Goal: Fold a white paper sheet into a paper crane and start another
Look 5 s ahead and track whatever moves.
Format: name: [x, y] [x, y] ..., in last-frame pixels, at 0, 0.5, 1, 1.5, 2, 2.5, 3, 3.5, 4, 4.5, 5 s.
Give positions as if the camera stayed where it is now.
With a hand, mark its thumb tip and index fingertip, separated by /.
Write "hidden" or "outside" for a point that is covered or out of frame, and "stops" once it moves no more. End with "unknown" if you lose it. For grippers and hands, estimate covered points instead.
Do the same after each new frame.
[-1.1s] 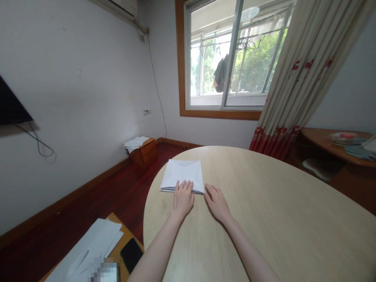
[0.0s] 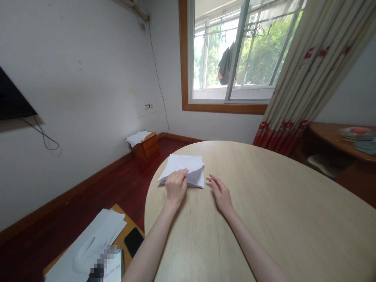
white square paper sheet: [183, 167] [226, 189] [240, 217] [242, 219] [246, 219] [251, 219] [254, 221] [250, 218] [250, 225] [248, 221] [248, 221]
left hand: [183, 175]/[190, 171] [228, 212]/[235, 209] [250, 269]/[253, 249] [236, 257]/[234, 217] [232, 259]/[243, 224] [222, 237]/[239, 226] [236, 240]/[239, 226] [230, 213]/[231, 220] [229, 222]/[220, 195] [218, 212]/[218, 189] [229, 217]/[235, 205]
right hand: [212, 181]/[208, 175] [265, 186]/[244, 185] [266, 226]/[265, 205] [254, 234]/[243, 218] [271, 247]/[242, 224] [269, 241]/[251, 231] [282, 251]/[254, 231] [310, 262]/[263, 229] [271, 232]/[263, 225] [270, 230]/[278, 208] [260, 232]/[259, 210]

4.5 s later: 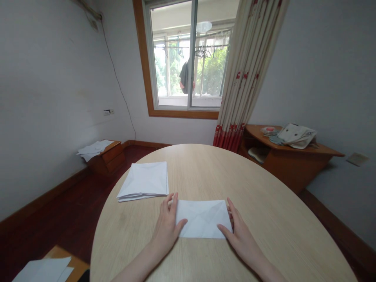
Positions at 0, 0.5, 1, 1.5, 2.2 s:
white square paper sheet: [203, 219] [201, 220] [200, 220] [200, 219] [201, 227]
left hand: [180, 217]/[178, 194] [188, 220]/[193, 207] [197, 229]/[196, 211] [199, 231]/[198, 211] [197, 241]/[198, 218]
right hand: [222, 220]/[227, 199] [215, 226]/[212, 205] [204, 231]/[203, 210] [202, 233]/[202, 210] [202, 244]/[201, 219]

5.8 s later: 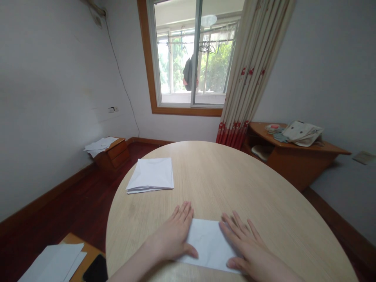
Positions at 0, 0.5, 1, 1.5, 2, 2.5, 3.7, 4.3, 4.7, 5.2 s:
white square paper sheet: [207, 244] [207, 242] [208, 236] [211, 219] [211, 218] [208, 217] [208, 218] [208, 215] stops
left hand: [199, 256]/[195, 210] [205, 254]/[204, 221] [206, 245]/[203, 219] [195, 217]/[203, 212] [202, 229]/[204, 224] [208, 237]/[209, 225] [204, 258]/[212, 226] [207, 234]/[210, 242] unknown
right hand: [232, 257]/[216, 223] [212, 239]/[206, 218] [217, 227]/[208, 216] [239, 213]/[224, 202] [220, 217]/[211, 214] [213, 228]/[206, 215] unknown

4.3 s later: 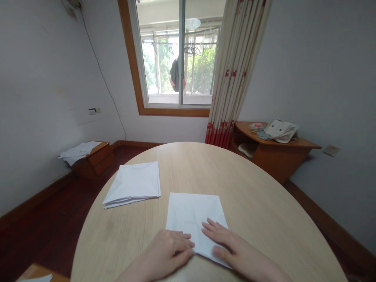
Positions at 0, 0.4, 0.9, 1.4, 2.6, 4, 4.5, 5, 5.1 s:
white square paper sheet: [197, 227] [197, 229] [197, 225] [199, 225] [198, 211] [194, 217] stops
right hand: [210, 249]/[200, 230] outside/[203, 243] [217, 240]/[205, 234] [217, 222]/[207, 220] [210, 202]/[207, 203] [199, 229]/[194, 207] [199, 229]/[195, 208] [206, 227]/[195, 210] [208, 227]/[197, 209]

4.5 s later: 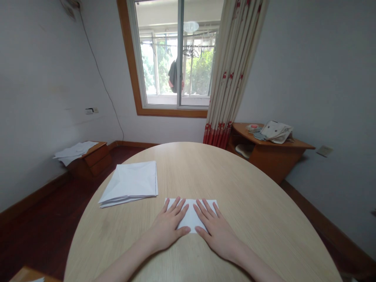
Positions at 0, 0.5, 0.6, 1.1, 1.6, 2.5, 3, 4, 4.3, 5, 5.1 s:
white square paper sheet: [192, 215] [191, 215] [191, 215] [192, 215] [194, 215] [193, 215] [194, 217] [197, 219] [199, 222] [197, 217] [197, 217]
left hand: [189, 229]/[191, 206] [182, 230]/[188, 206] [181, 230]/[187, 206] [175, 228]/[184, 206] [174, 233]/[182, 205] [172, 232]/[179, 202] [186, 229]/[187, 202] [188, 230]/[188, 198] [189, 231]/[188, 199] [180, 227]/[188, 207] [181, 229]/[189, 209]
right hand: [196, 227]/[192, 206] [203, 225]/[193, 208] [205, 225]/[194, 207] [210, 226]/[201, 204] [221, 230]/[213, 200] [209, 218]/[206, 198] [204, 217]/[200, 201] [220, 210]/[215, 190] [225, 201]/[203, 207] [227, 199]/[204, 205] [228, 199]/[204, 205]

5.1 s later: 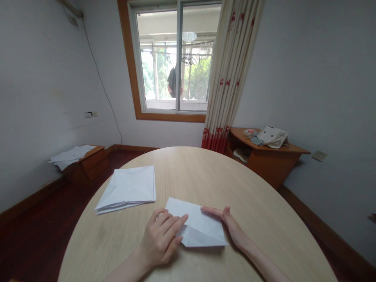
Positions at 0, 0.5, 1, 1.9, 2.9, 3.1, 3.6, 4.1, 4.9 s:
white square paper sheet: [196, 224] [197, 227] [196, 223] [192, 228] [192, 225] [192, 222] [191, 217] [190, 213] [192, 218]
left hand: [179, 237]/[188, 216] [190, 240]/[195, 230] [183, 234]/[196, 227] [171, 228]/[190, 223] [182, 270]/[189, 232] [185, 243]/[187, 235] [183, 233]/[183, 237] [187, 242]/[182, 218] [177, 218]/[174, 216]
right hand: [226, 204]/[203, 211] [209, 217]/[203, 210] [206, 225]/[197, 212] [202, 243]/[192, 219] [204, 233]/[192, 222] [202, 246]/[193, 223] [205, 256]/[193, 226] [207, 231]/[197, 223] [210, 218]/[211, 227]

